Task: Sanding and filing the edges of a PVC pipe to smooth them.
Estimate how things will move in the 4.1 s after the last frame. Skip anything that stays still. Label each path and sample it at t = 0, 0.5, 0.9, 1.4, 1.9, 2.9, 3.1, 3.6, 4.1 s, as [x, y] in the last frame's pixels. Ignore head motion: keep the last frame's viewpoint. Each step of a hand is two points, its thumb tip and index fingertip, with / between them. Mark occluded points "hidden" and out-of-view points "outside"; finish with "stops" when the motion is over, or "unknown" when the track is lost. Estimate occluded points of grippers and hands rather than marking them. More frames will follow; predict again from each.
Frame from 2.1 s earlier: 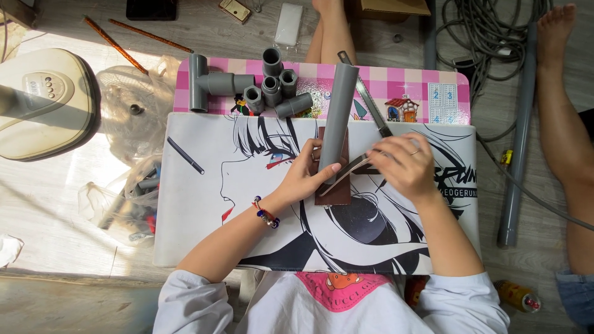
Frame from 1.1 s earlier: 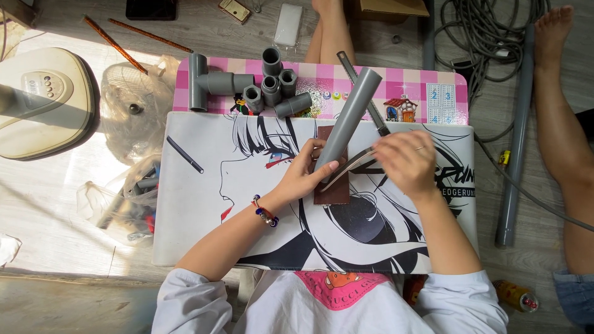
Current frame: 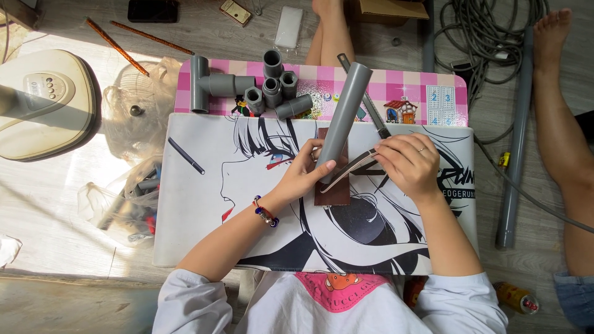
short gray PVC pipe: [342, 122] [335, 123] [337, 128] [341, 129] [340, 127] [342, 138] [325, 130] [307, 162] [300, 157]
black nail file with pale edge: [357, 162] [349, 172] [352, 172] [356, 172] [361, 166] [357, 166] [359, 169] [366, 176] [350, 179]
left hand: [331, 163]/[332, 144] [335, 166]/[336, 140] [338, 169]/[339, 144] [339, 172]/[340, 145] [338, 169]/[339, 143] [337, 176]/[341, 148] [334, 174]/[341, 155] [337, 179]/[339, 156] [336, 169]/[331, 150]
right hand: [372, 152]/[374, 149] [363, 159]/[364, 157] [366, 157]/[367, 156] [369, 158]/[371, 156] [374, 156]/[375, 152] [377, 154]/[381, 151] [378, 161]/[381, 154] [382, 163]/[386, 157] [366, 165]/[367, 162]

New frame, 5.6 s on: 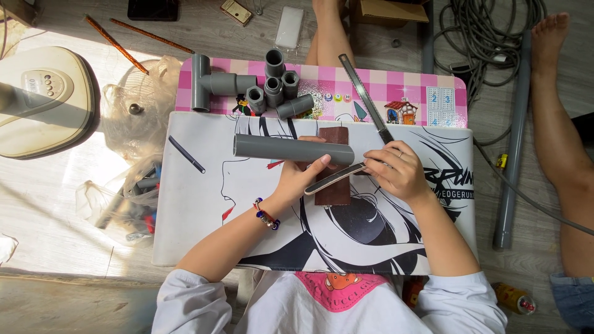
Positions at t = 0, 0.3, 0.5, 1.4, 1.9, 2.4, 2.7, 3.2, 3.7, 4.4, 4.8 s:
short gray PVC pipe: [293, 150] [292, 149] [291, 149] [292, 146] [294, 146] [293, 150] [292, 150] [299, 157] [301, 160] [297, 144] [296, 122]
black nail file with pale edge: [346, 173] [344, 173] [343, 173] [439, 214] [459, 182] [390, 160] [370, 167] [366, 182] [367, 179] [372, 150] [403, 123]
left hand: [330, 161]/[326, 145] [326, 157]/[323, 142] [324, 156]/[322, 142] [324, 151]/[326, 143] [328, 150]/[330, 150] [330, 157]/[326, 144] [333, 161]/[328, 145] [339, 172]/[333, 152] [343, 165]/[339, 142] [338, 146]/[331, 124] [336, 127]/[330, 106]
right hand: [364, 166]/[363, 162] [363, 167]/[361, 163] [363, 168]/[362, 162] [405, 216]/[395, 203] [405, 181]/[410, 190] [368, 164]/[383, 179] [353, 170]/[358, 167] [350, 177]/[357, 181] [352, 169]/[366, 172] [364, 153]/[366, 154] [381, 149]/[373, 154]

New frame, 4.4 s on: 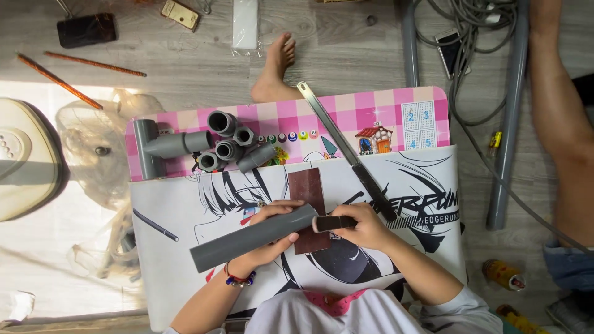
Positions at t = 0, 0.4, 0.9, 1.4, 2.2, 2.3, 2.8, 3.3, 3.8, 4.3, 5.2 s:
short gray PVC pipe: [253, 238] [252, 217] [259, 244] [263, 193] [258, 201] [259, 200] [256, 207] [254, 235] [256, 227] [253, 187] [263, 185]
black nail file with pale edge: [337, 223] [370, 193] [361, 188] [366, 184] [367, 176] [369, 173] [353, 186] [376, 174] [352, 179] [324, 223] [314, 223]
left hand: [295, 236]/[289, 213] [292, 220]/[287, 198] [294, 241]/[289, 224] [296, 203]/[296, 187] [291, 210]/[290, 191] [292, 211]/[290, 193] [287, 217]/[285, 199] [285, 227]/[278, 213] [286, 230]/[277, 211] [293, 200]/[289, 182] [298, 202]/[297, 189]
right hand: [329, 226]/[331, 228] [346, 221]/[340, 222] [376, 203]/[342, 220] [379, 192]/[339, 207] [380, 184]/[338, 200] [378, 183]/[339, 199] [361, 195]/[339, 209] [379, 186]/[354, 200] [352, 195]/[343, 202] [330, 212]/[326, 206] [332, 203]/[339, 193]

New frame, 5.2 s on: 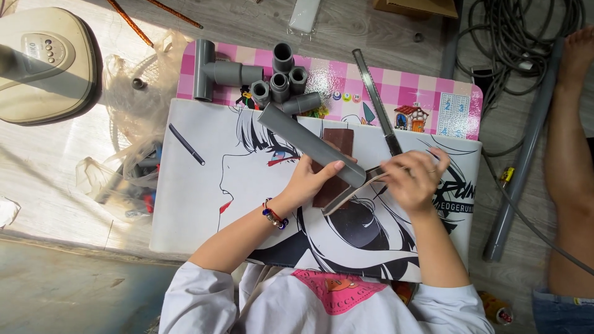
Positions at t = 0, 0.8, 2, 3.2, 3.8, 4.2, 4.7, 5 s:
short gray PVC pipe: [312, 146] [316, 144] [314, 147] [313, 155] [318, 163] [318, 166] [324, 154] [320, 154]
black nail file with pale edge: [357, 189] [365, 189] [343, 204] [358, 201] [380, 195] [372, 198] [356, 210] [352, 212]
left hand: [349, 165]/[345, 154] [338, 166]/[329, 159] [341, 172]/[330, 161] [341, 189]/[343, 163] [347, 202]/[348, 174] [344, 205]/[351, 172] [343, 198]/[347, 159] [343, 197]/[346, 156]
right hand: [380, 170]/[386, 162] [378, 180]/[381, 173] [364, 191]/[373, 179] [374, 194]/[383, 183] [392, 187]/[402, 172] [380, 191]/[387, 176] [369, 197]/[377, 181] [364, 195]/[372, 180]

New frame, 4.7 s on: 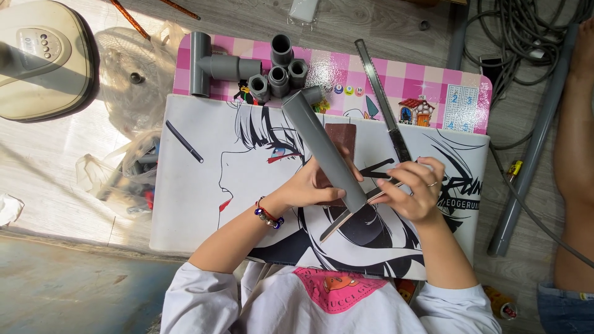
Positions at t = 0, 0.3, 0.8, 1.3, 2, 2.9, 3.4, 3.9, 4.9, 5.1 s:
short gray PVC pipe: [324, 150] [320, 151] [315, 149] [237, 137] [166, 146] [193, 153] [307, 144] [305, 143] [327, 179] [349, 210]
black nail file with pale edge: [357, 208] [353, 210] [362, 199] [433, 140] [507, 127] [464, 134] [382, 129] [375, 140] [389, 134] [392, 133]
left hand: [344, 196]/[348, 156] [344, 195]/[347, 153] [343, 191]/[343, 142] [275, 181]/[269, 155] [179, 154]/[177, 156] [242, 154]/[240, 139] [332, 154]/[328, 134] [328, 153]/[321, 131] [353, 193]/[357, 168] [351, 206]/[378, 175]
right hand: [371, 194]/[379, 178] [366, 193]/[374, 177] [375, 188]/[385, 168] [456, 152]/[461, 147] [487, 139]/[489, 153] [443, 139]/[441, 120] [376, 152]/[379, 132] [379, 162]/[374, 141] [379, 168]/[377, 142] [377, 164]/[379, 147]

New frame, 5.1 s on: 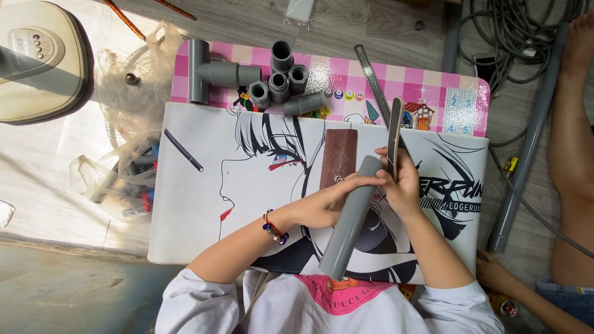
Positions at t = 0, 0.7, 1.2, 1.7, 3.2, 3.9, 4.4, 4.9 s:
short gray PVC pipe: [352, 217] [323, 195] [321, 198] [320, 191] [317, 197] [353, 202] [393, 184] [362, 167]
black nail file with pale edge: [394, 139] [370, 166] [372, 168] [370, 168] [408, 120] [411, 132] stops
left hand: [353, 213]/[381, 182] [345, 178]/[354, 158] [350, 187]/[363, 161] [350, 185]/[354, 146] [347, 182]/[349, 137] [326, 150]/[336, 141] [359, 198]/[370, 162] [350, 179]/[352, 150]
right hand: [378, 169]/[379, 152] [376, 175]/[369, 153] [380, 165]/[370, 153] [374, 166]/[365, 153] [418, 136]/[419, 123] [343, 211]/[348, 200] [366, 201]/[378, 155] [344, 198]/[352, 153]

